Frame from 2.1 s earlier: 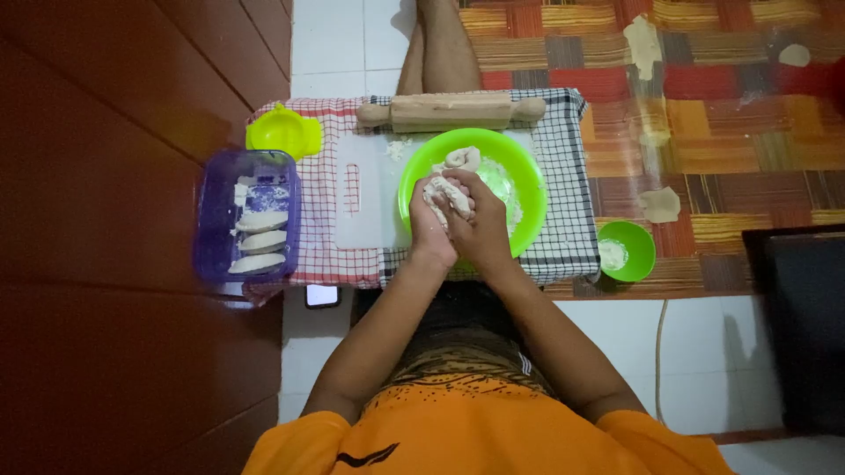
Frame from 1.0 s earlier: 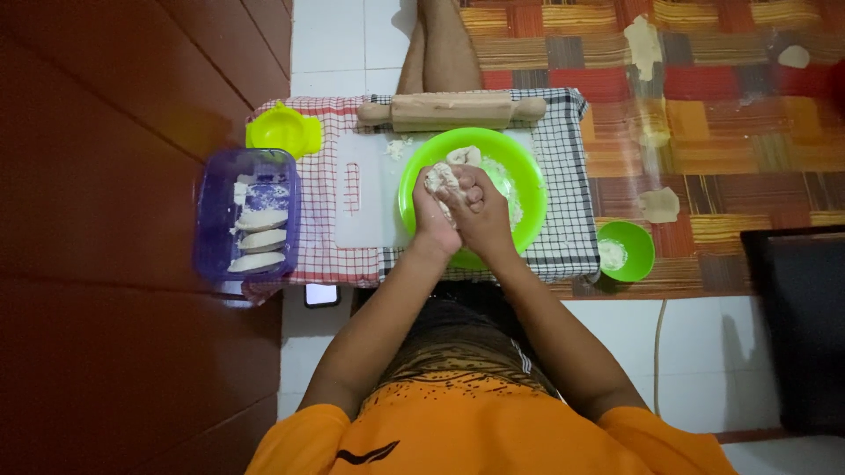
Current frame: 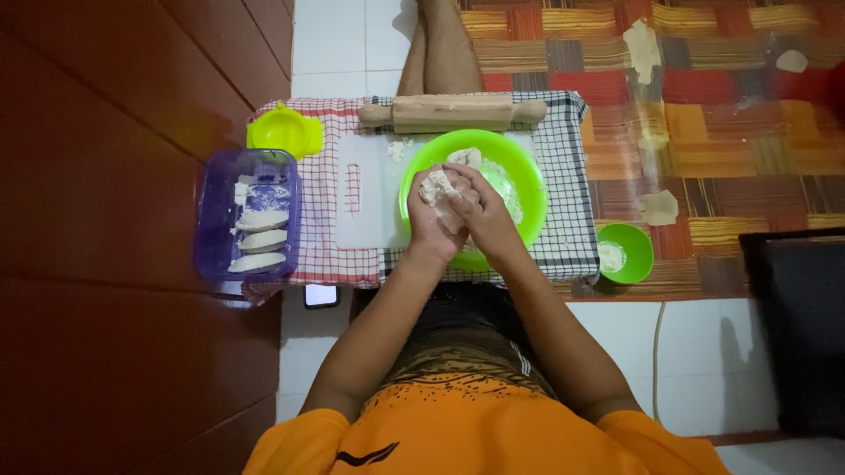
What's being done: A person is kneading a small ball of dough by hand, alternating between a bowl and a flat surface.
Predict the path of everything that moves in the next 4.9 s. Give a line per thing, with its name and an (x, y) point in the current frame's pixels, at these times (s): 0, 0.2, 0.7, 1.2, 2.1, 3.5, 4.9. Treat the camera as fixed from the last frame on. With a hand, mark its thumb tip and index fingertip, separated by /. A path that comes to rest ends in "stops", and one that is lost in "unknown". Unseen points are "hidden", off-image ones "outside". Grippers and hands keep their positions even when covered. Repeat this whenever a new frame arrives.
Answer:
white dough ball: (442, 195) (440, 195) (435, 189) (452, 197) (475, 200) (430, 200) (434, 196)
left hand: (431, 165)/(440, 181) (429, 166)/(445, 187) (429, 165)/(449, 177) (457, 173)/(469, 222) (464, 160)/(488, 190) (415, 169)/(441, 189) (422, 167)/(446, 189)
right hand: (449, 191)/(447, 164) (445, 194)/(448, 163) (438, 194)/(448, 167) (452, 162)/(426, 158) (512, 158)/(495, 132) (502, 309)/(483, 290) (511, 306)/(510, 293)

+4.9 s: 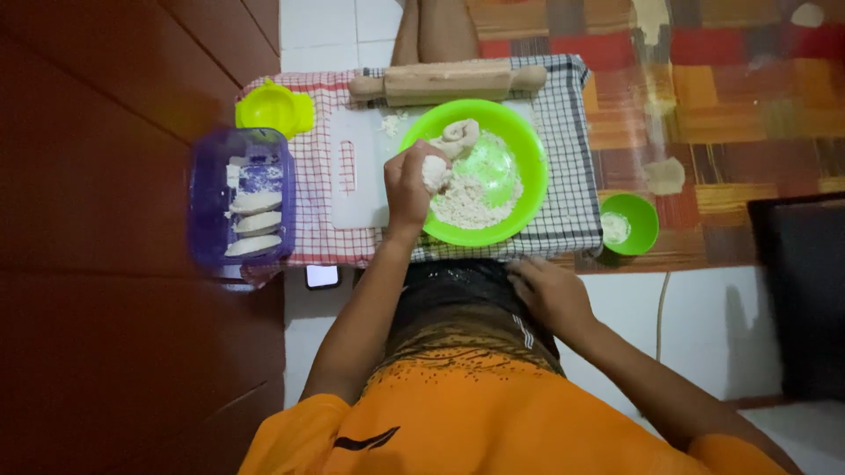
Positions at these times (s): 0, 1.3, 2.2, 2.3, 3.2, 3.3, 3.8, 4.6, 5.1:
white dough ball: (433, 173) (458, 176) (468, 169) (469, 171) (452, 178) (443, 175) (462, 171) (459, 172) (432, 176)
left hand: (419, 143)/(445, 165) (444, 142)/(476, 161) (464, 133)/(483, 160) (461, 137)/(481, 161) (424, 137)/(463, 160) (411, 130)/(452, 151) (447, 136)/(479, 155) (430, 148)/(471, 164) (382, 143)/(439, 149)
right hand: (515, 284)/(514, 271) (492, 171)/(502, 140) (463, 166)/(455, 173) (465, 172)/(452, 178) (461, 181)/(451, 160) (466, 173)/(455, 159) (468, 172)/(458, 160) (453, 178)/(448, 172) (467, 176)/(456, 154)

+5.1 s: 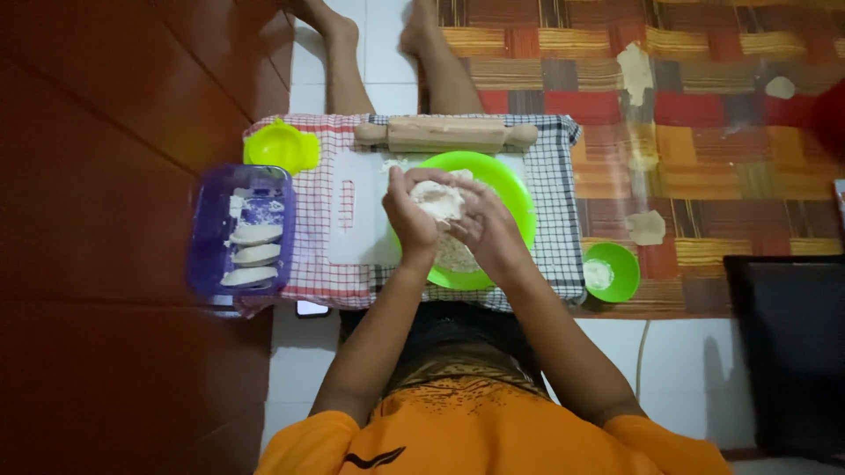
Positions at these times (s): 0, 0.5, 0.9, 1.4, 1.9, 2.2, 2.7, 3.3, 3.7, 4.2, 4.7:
white dough ball: (437, 202) (472, 187) (462, 190) (450, 193) (443, 187) (441, 190) (444, 189) hidden hidden hidden (444, 194)
left hand: (392, 168)/(446, 176) (463, 171)/(478, 138) (471, 182)/(486, 172) (434, 163)/(467, 170) (438, 177)/(470, 172) (433, 184)/(463, 179) (434, 186)/(458, 181) (418, 174)/(441, 166) (418, 171)/(456, 163) (421, 162)/(468, 167) (436, 170)/(459, 177)
right hand: (470, 203)/(461, 182) (485, 147)/(461, 158) (486, 159)/(455, 186) (461, 171)/(447, 180) (434, 183)/(455, 214) (438, 183)/(455, 216) (441, 181)/(464, 221) (433, 190)/(420, 165) (427, 219)/(419, 154) (426, 208)/(422, 203) (435, 198)/(449, 224)

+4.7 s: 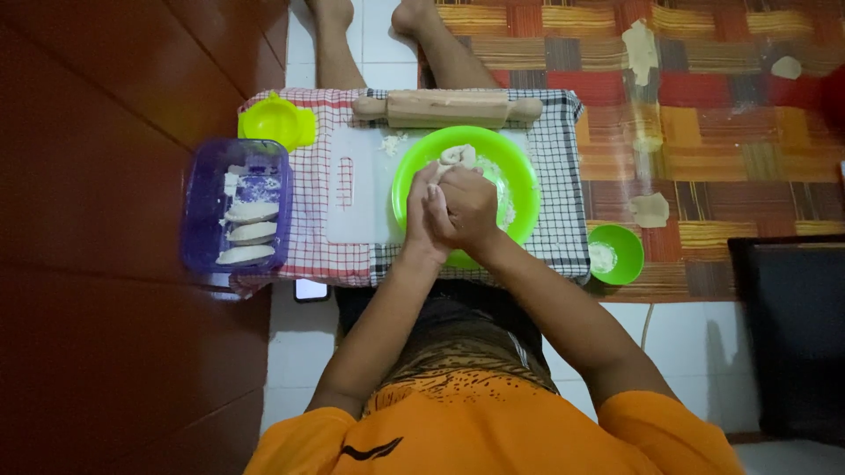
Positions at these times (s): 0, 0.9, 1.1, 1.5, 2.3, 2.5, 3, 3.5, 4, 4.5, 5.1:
white dough ball: (438, 181) (506, 179) (510, 183) (506, 188) (497, 197) (493, 200) (433, 188) (430, 189) (435, 193) (432, 191) (422, 188)
left hand: (430, 157)/(454, 165) (442, 178)/(444, 170) (461, 209)/(456, 183) (474, 232)/(473, 210) (470, 229)/(465, 226) (471, 201)/(458, 197) (454, 183)/(442, 170) (453, 186)/(437, 168) (459, 188)/(438, 175) (457, 186)/(435, 173) (439, 175)/(425, 166)
right hand: (430, 185)/(444, 211) (529, 134)/(507, 160) (534, 139)/(511, 167) (531, 145)/(508, 173) (510, 156)/(494, 186) (510, 157)/(489, 186) (484, 196)/(487, 170) (451, 238)/(450, 233) (477, 234)/(475, 230) (465, 200)/(476, 174) (466, 187)/(474, 161)

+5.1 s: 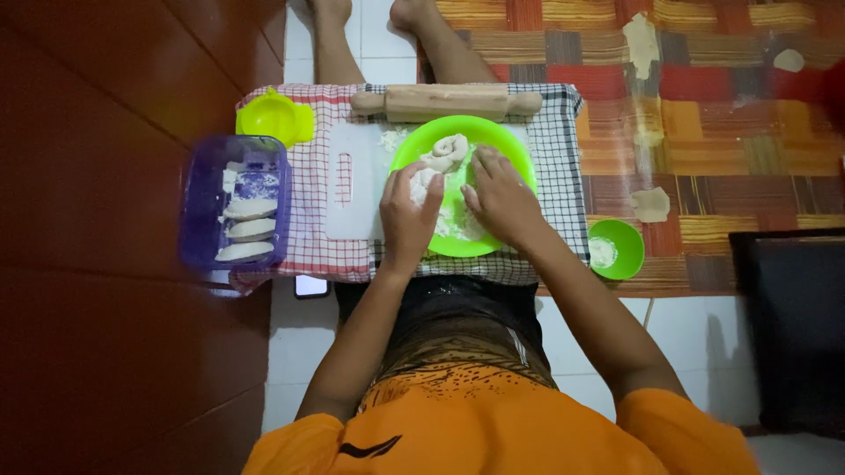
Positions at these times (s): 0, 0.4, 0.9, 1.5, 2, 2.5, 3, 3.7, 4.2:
white dough ball: (422, 187) (411, 180) (412, 180) (415, 181) (439, 191) (447, 194) (437, 189) (416, 161) (430, 163)
left hand: (440, 175)/(426, 165) (415, 168)/(414, 161) (412, 169)/(411, 159) (421, 168)/(417, 160) (461, 187)/(442, 173) (470, 191)/(447, 175) (458, 182)/(441, 170) (397, 139)/(412, 130) (416, 141)/(421, 133)
right hand: (467, 186)/(475, 160) (465, 222)/(461, 201) (426, 217)/(427, 204) (447, 235)/(448, 233) (479, 232)/(473, 224) (489, 230)/(482, 222) (487, 203)/(479, 196) (460, 171)/(458, 148) (466, 167)/(471, 147)

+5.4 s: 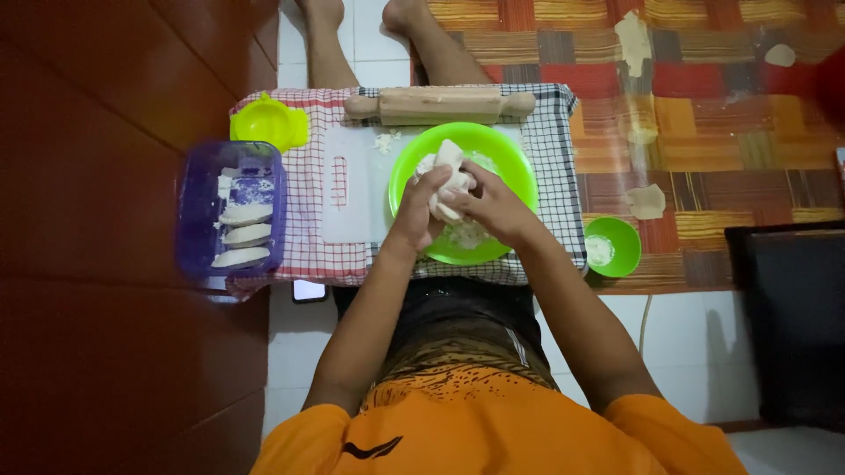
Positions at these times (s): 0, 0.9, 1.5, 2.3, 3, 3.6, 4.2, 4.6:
white dough ball: (442, 189) (429, 180) (422, 198) (433, 192) (451, 190) (449, 197) (448, 191) (445, 190)
left hand: (446, 168)/(454, 164) (403, 145)/(434, 157) (367, 169)/(436, 162) (380, 156)/(443, 164) (431, 144)/(436, 136) (427, 179)/(433, 160) (418, 142)/(449, 148) (407, 156)/(447, 172)
right hand: (440, 194)/(446, 178) (432, 184)/(439, 191) (440, 210)/(422, 177) (433, 218)/(424, 180) (455, 205)/(459, 198) (454, 205)/(437, 174) (448, 208)/(440, 168) (439, 196)/(438, 160)

